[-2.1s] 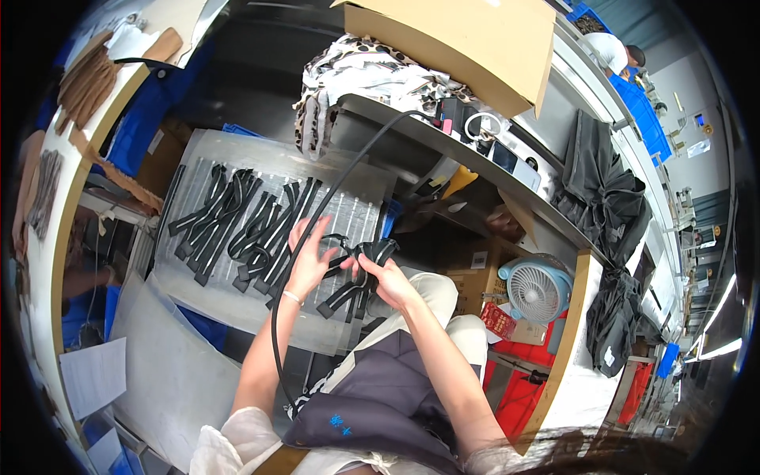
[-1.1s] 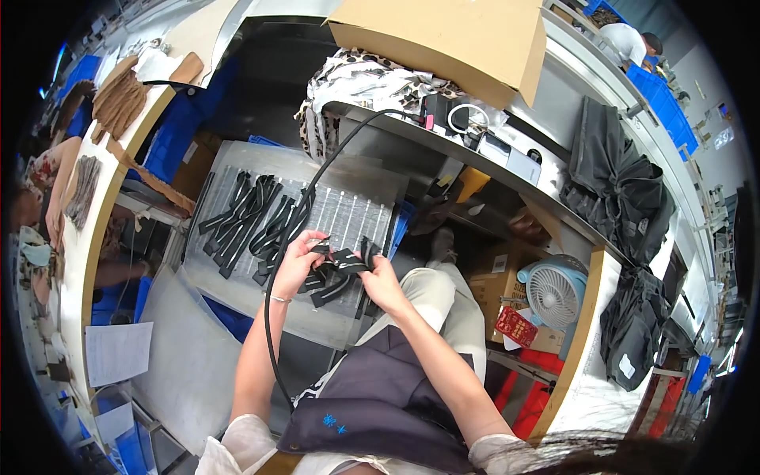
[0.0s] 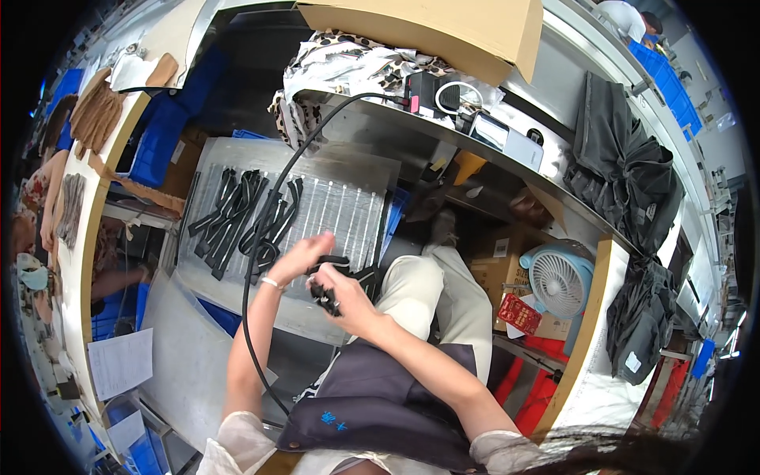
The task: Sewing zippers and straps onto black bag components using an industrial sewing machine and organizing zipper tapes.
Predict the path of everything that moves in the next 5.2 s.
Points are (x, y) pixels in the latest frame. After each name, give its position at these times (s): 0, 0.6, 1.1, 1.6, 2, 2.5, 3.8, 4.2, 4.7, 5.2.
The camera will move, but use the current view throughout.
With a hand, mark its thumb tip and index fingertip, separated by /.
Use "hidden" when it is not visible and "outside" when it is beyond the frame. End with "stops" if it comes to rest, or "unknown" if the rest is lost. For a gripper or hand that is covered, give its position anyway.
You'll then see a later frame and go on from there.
large bundle of black zippers: (329, 292) (453, 325) (364, 264) (378, 237) (377, 222) (362, 229) (371, 233) (376, 236) (381, 230) (376, 240)
few black zippers: (329, 262) (283, 263) (306, 267) hidden hidden hidden hidden hidden hidden hidden
small bunch of black zippers: (272, 223) (272, 223) (272, 223) (272, 223) (271, 226) (286, 230) (324, 223) (338, 236) (316, 251) (328, 248)
left hand: (333, 240)/(333, 243) (278, 253)/(281, 249) (325, 292)/(324, 278) (298, 214)/(293, 211) (301, 211)/(296, 210) (330, 248)/(328, 230) (338, 268)/(341, 252) (333, 244)/(338, 237) (309, 267)/(318, 256) (337, 262)/(339, 252)
right hand: (322, 303)/(317, 283) (450, 309)/(416, 322) (324, 280)/(324, 255) (364, 225)/(360, 254) (344, 220)/(351, 222) (332, 227)/(329, 224) (339, 236)/(337, 234) (356, 244)/(350, 246) (361, 220)/(336, 218) (349, 242)/(339, 238)

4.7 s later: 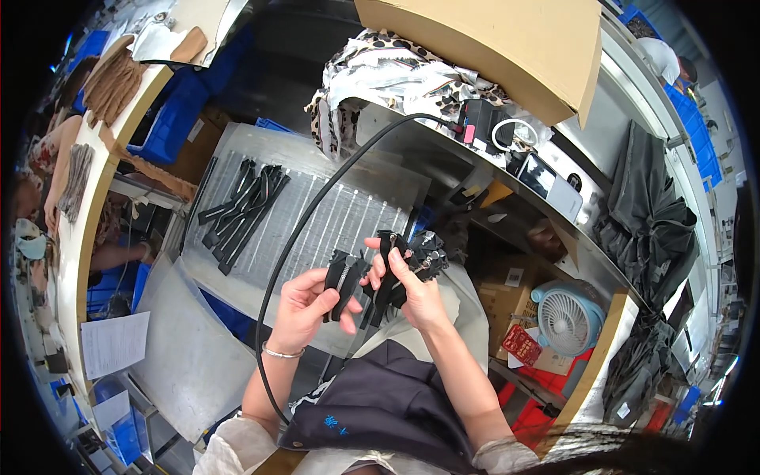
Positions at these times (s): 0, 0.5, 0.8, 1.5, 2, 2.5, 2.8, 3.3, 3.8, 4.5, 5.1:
large bundle of black zippers: (413, 261) (407, 272) (418, 272) (426, 273) (422, 283) (428, 275) (441, 267) (413, 270) (436, 285) stops
small bunch of black zippers: (344, 278) (357, 278) (339, 268) (326, 271) (363, 285) (375, 305) (367, 301) hidden hidden hidden hidden
bunch of black zippers: (242, 209) (242, 209) (242, 209) (242, 209) (242, 209) (242, 209) (242, 209) (242, 209) (242, 209) (242, 195) (239, 191)
left hand: (332, 291)/(344, 279) (363, 288)/(366, 278) (340, 278)/(344, 268) (338, 292)/(333, 279) (372, 300)/(364, 279) (380, 322)/(386, 285) (369, 313)/(383, 279) (386, 296)/(369, 273) (309, 217)/(291, 203) (238, 182)/(238, 187) (237, 172)/(236, 173)
right hand: (395, 249)/(366, 240) (379, 271)/(368, 264) (390, 267)/(374, 264) (387, 266)/(376, 265) (374, 285)/(369, 260) (376, 275)/(381, 242) (424, 251)/(395, 246) (410, 281)/(374, 256) (432, 277)/(409, 295) (413, 286)/(407, 293) (410, 292)/(404, 295)

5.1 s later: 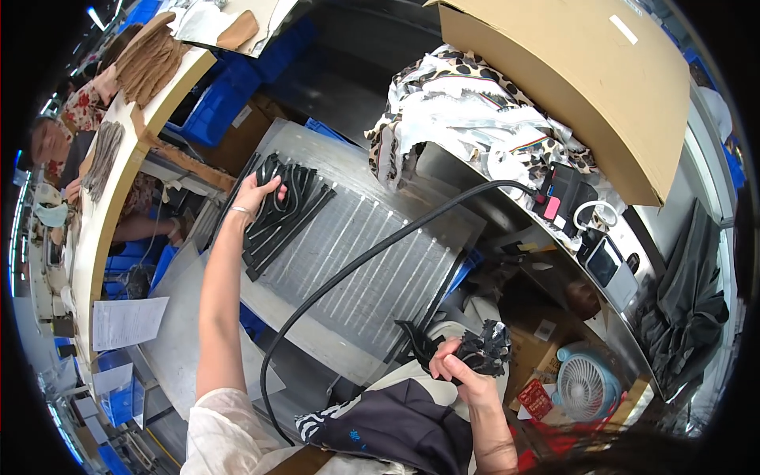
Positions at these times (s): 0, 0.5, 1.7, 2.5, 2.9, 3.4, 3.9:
large bundle of black zippers: (480, 351) (433, 331) (392, 361) (422, 341) (419, 349) (425, 360) (457, 352)
bunch of black zippers: (279, 199) (250, 256) (310, 339) (282, 326) (312, 325) (336, 329) (315, 330)
left hand: (279, 177)/(278, 178) (249, 280)/(255, 265) (315, 380)/(330, 316) (297, 361)/(304, 338) (333, 355)/(342, 318) (371, 357)/(358, 304) (334, 366)/(332, 311)
right hand: (448, 360)/(440, 359) (401, 325)/(391, 321) (353, 366)/(352, 335) (403, 339)/(382, 325) (393, 358)/(377, 339) (395, 362)/(395, 355) (449, 334)/(422, 337)

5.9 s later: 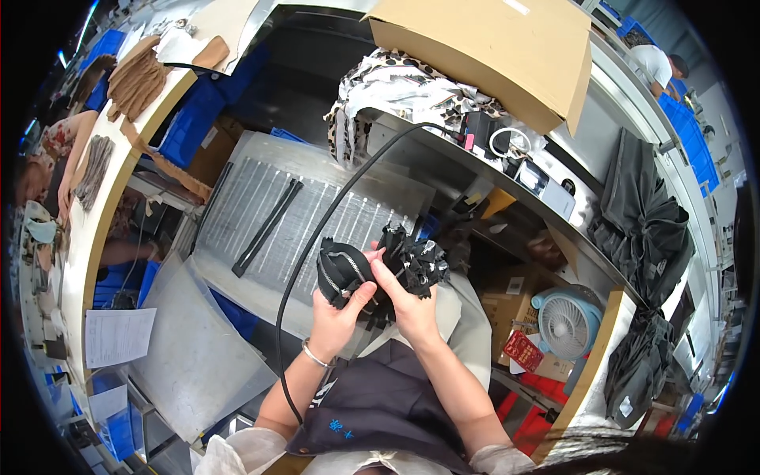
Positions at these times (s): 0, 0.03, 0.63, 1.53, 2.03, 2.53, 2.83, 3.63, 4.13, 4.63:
large bundle of black zippers: (413, 264) (413, 262) (446, 262) (400, 289) (420, 280) (424, 272) (419, 276) (434, 283) (471, 278) (439, 305)
bunch of black zippers: (341, 272) (342, 271) (335, 271) (343, 275) (325, 280) (332, 285) (333, 280) (337, 304) (255, 271) (323, 275)
left hand: (373, 282)/(368, 254) (373, 283)/(370, 255) (363, 287)/(359, 240) (343, 283)/(372, 238) (369, 294)/(361, 278) (374, 301)/(367, 293) (386, 289)/(379, 268) (323, 285)/(350, 300) (208, 241)/(233, 253) (348, 264)/(357, 267)
right hand: (381, 263)/(377, 251) (382, 262)/(377, 250) (434, 246)/(416, 243) (361, 305)/(366, 289) (382, 291)/(388, 270) (402, 269)/(392, 261) (398, 283)/(385, 272) (399, 298)/(395, 293) (446, 280)/(445, 267) (412, 311)/(410, 279)

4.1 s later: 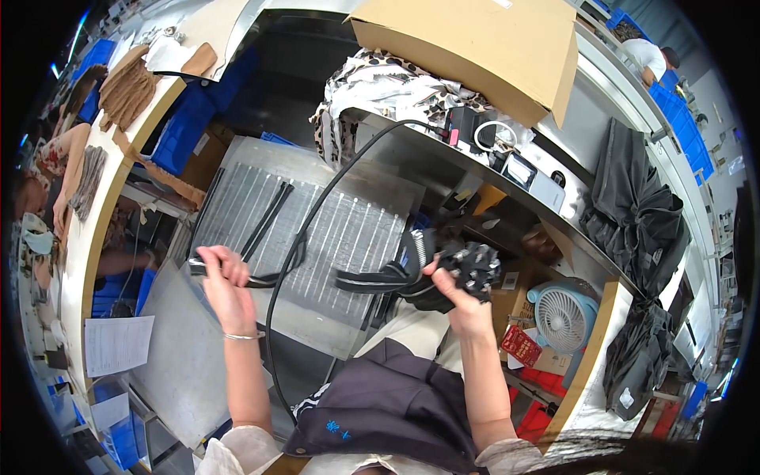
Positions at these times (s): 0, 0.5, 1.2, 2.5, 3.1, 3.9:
large bundle of black zippers: (461, 273) (430, 302) (440, 269) (418, 297) (463, 307) outside
bunch of black zippers: (247, 274) (313, 276) (294, 262) hidden hidden hidden
black zipper strip: (261, 229) (261, 229) (261, 229) (261, 229) (228, 235) hidden
left hand: (200, 246)/(224, 257) (337, 264)/(347, 267) (309, 251)/(315, 252) (296, 198)/(294, 199) (218, 218)/(218, 216) outside
right hand: (435, 276)/(434, 264) (403, 309)/(399, 277) (424, 265)/(407, 261) (403, 310)/(390, 312) (467, 307)/(444, 312) (596, 453)/(591, 427)

